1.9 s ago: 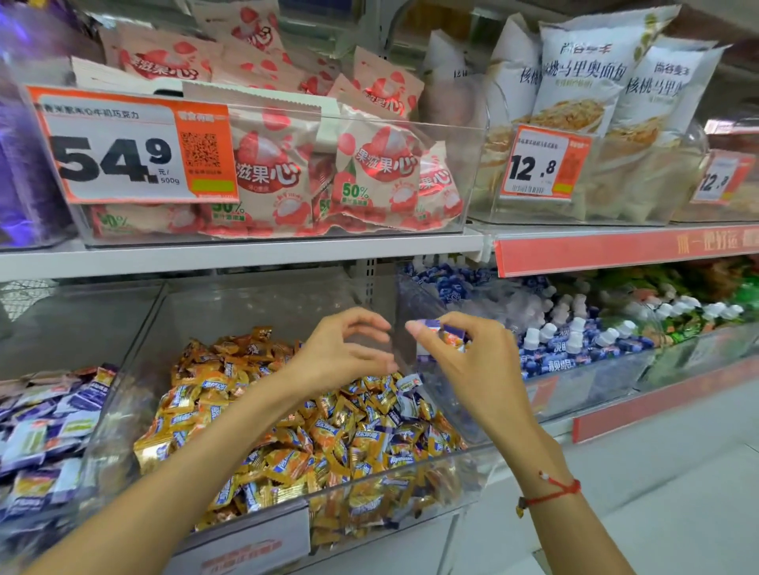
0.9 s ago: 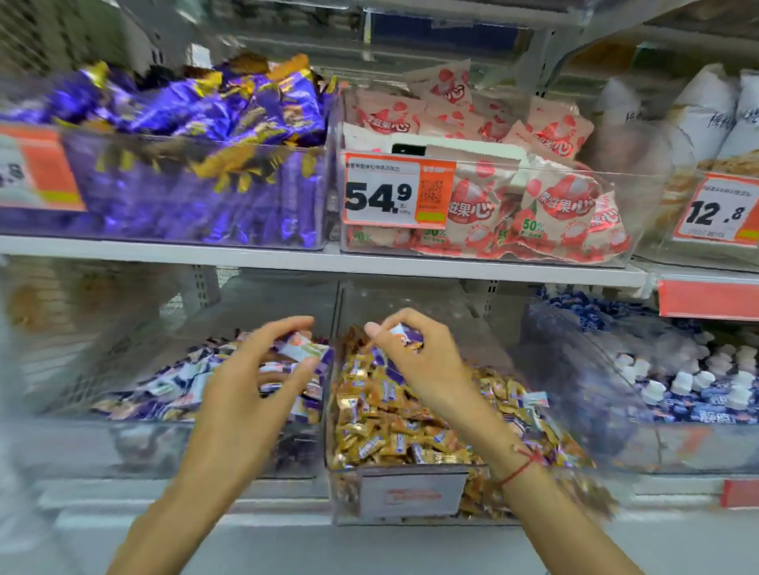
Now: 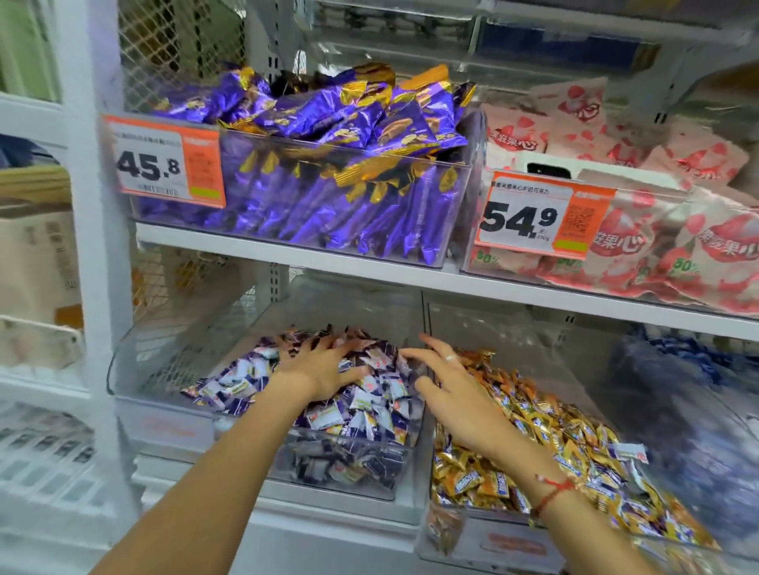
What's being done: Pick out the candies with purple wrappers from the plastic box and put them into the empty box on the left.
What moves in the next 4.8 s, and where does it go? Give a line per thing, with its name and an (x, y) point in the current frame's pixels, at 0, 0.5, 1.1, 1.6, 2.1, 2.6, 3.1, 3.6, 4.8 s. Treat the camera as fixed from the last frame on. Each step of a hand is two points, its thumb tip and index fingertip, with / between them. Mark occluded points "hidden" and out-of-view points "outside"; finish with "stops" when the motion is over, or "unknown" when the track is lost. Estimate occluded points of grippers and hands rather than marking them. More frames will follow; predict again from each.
purple wrapped candy: (630, 452) hidden hidden (587, 401) (556, 388) (564, 384) (557, 387) (564, 393) hidden
purple wrapped candy: hidden hidden hidden hidden hidden hidden (623, 474) (603, 405) hidden
left hand: (367, 370)/(360, 338) (524, 372)/(535, 369) (579, 454)/(575, 432) (600, 398)/(599, 389) (570, 397)/(570, 390) (590, 386)/(597, 388) (572, 385)/(566, 407) (601, 394)/(598, 401) (368, 377)/(355, 328)
right hand: (414, 372)/(396, 343) (592, 419)/(580, 416) (637, 461)/(623, 443) (601, 413)/(621, 404) (634, 465)/(629, 463) (584, 399)/(580, 384) (632, 481)/(612, 457) (589, 415)/(592, 387) (383, 378)/(369, 355)

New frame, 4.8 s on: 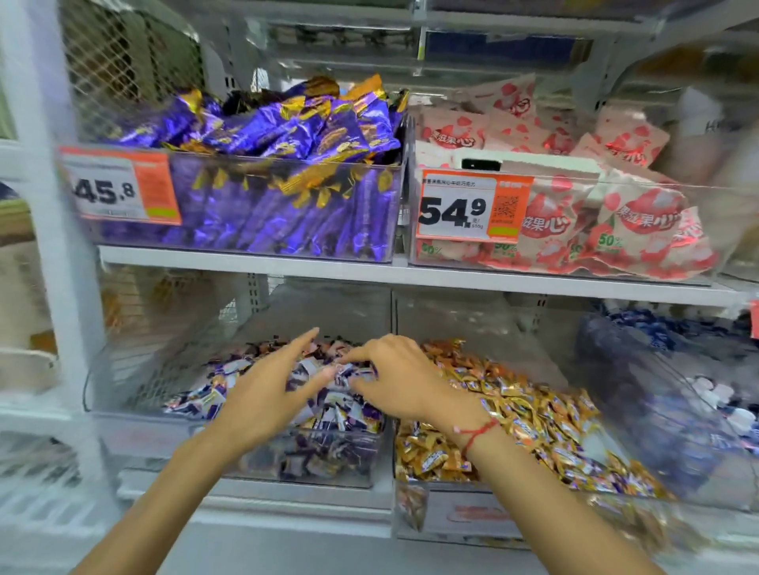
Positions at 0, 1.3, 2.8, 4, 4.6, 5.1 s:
bunch of purple wrapped candies: hidden (617, 431) (545, 371) (541, 363) (519, 358) (527, 361)
left hand: (332, 372)/(321, 328) (523, 376)/(536, 359) (538, 352)/(553, 358) (547, 353)/(550, 352) (529, 344)/(531, 356) (524, 346)/(509, 337)
right hand: (349, 372)/(336, 351) (617, 437)/(590, 420) (546, 374)/(549, 368) (556, 358)/(550, 353) (532, 443)/(527, 415) (547, 376)/(553, 360)

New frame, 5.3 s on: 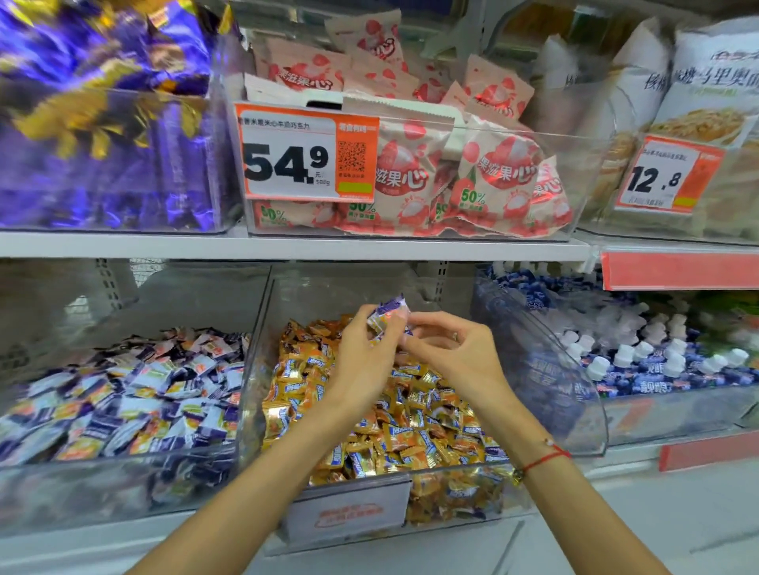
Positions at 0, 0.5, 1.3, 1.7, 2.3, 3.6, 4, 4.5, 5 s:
bunch of purple wrapped candies: (388, 315) (142, 350) hidden hidden hidden hidden hidden hidden hidden
bunch of purple wrapped candies: hidden hidden hidden hidden (458, 402) (450, 367) (471, 365) (499, 353) (535, 339)
left hand: (400, 301)/(406, 305) (163, 366)/(154, 341) (433, 399)/(441, 373) (428, 380)/(438, 357) (423, 356)/(426, 336) (437, 361)/(435, 332) (397, 352)/(397, 342) (401, 369)/(400, 358) (464, 378)/(470, 364)
right hand: (394, 339)/(399, 319) (336, 419)/(331, 363) (488, 411)/(489, 412) (466, 360)/(438, 345) (474, 405)/(460, 397) (445, 385)/(445, 364) (475, 367)/(469, 358) (458, 406)/(465, 419) (521, 313)/(501, 340)

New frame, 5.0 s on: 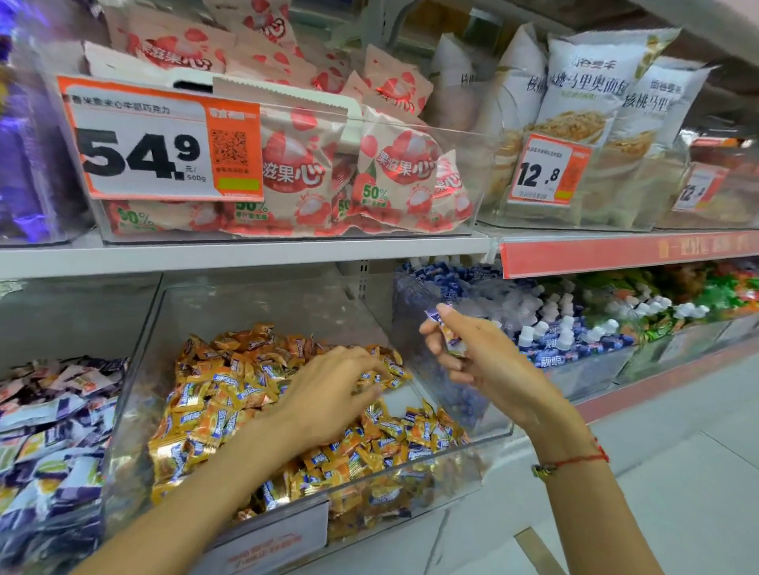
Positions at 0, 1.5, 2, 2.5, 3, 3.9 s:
bunch of purple wrapped candies: (448, 332) (458, 335) (465, 326) (455, 334) (450, 344) (448, 340)
left hand: (386, 378)/(392, 362) (410, 417)/(420, 413) (435, 444)/(442, 422) (429, 411)/(435, 387) (366, 393)/(372, 374) (376, 353)/(384, 371)
right hand: (435, 308)/(417, 337) (442, 316)/(439, 345) (442, 313)/(443, 306) (435, 328)/(436, 314) (434, 336)/(421, 335) (426, 333)/(414, 319)

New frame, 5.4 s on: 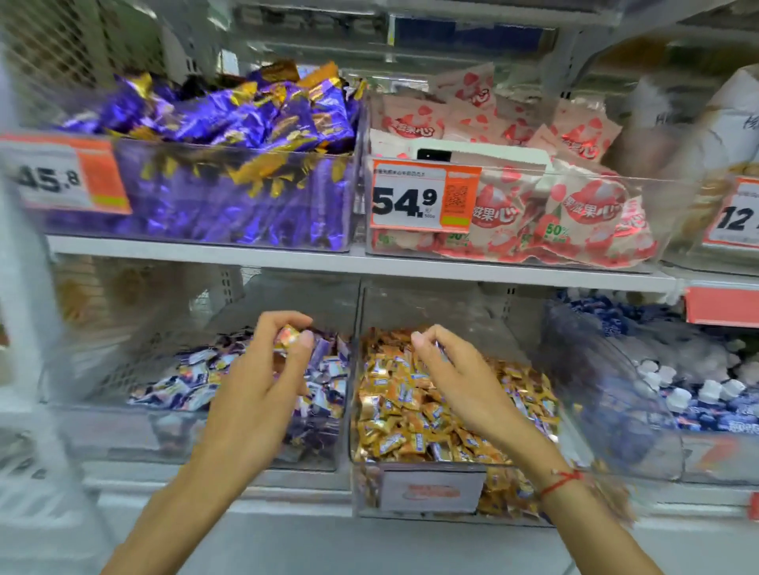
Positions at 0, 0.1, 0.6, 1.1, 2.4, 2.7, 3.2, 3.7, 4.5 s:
purple wrapped candy: (288, 338) (214, 330) hidden hidden hidden hidden hidden hidden hidden
purple wrapped candy: hidden hidden hidden hidden (463, 354) (460, 359) (451, 328) (437, 343) (458, 359)
purple wrapped candy: hidden hidden hidden hidden hidden (545, 390) (504, 393) (517, 366) hidden
left hand: (323, 332)/(317, 329) (242, 325)/(248, 317) (263, 353)/(268, 321) (486, 400)/(483, 382) (469, 362)/(471, 363) (468, 366)/(461, 376) (458, 336)/(469, 331) (441, 351)/(443, 357) (462, 367)/(455, 373)
right hand: (410, 336)/(422, 365) (335, 322)/(346, 343) (313, 352)/(298, 336) (556, 379)/(542, 380) (515, 436)/(525, 417) (536, 396)/(521, 389) (466, 404)/(463, 407) (476, 362)/(496, 395) (531, 448)/(537, 451)

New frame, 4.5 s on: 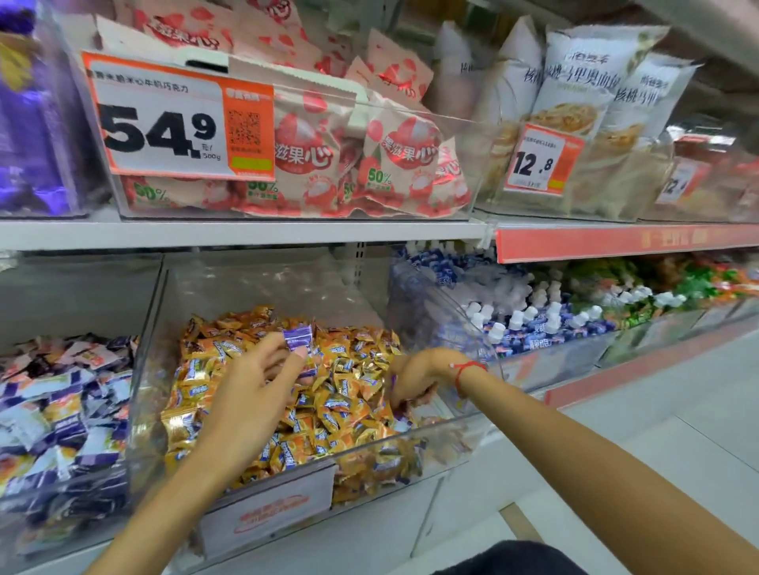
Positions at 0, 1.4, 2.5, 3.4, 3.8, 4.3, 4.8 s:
purple wrapped candy: hidden hidden hidden (369, 402) (370, 393) (404, 318) (414, 319)
left hand: (301, 347)/(297, 355) (313, 347)/(317, 352) (171, 341)/(199, 325) (372, 371)/(369, 370) (381, 409)/(378, 378) (415, 333)/(414, 300) (435, 438)/(429, 437)
right hand: (389, 409)/(394, 411) (357, 289)/(367, 322) (329, 327)/(313, 328) (433, 339)/(417, 333) (425, 335)/(409, 333) (400, 312)/(396, 322) (449, 287)/(450, 314)

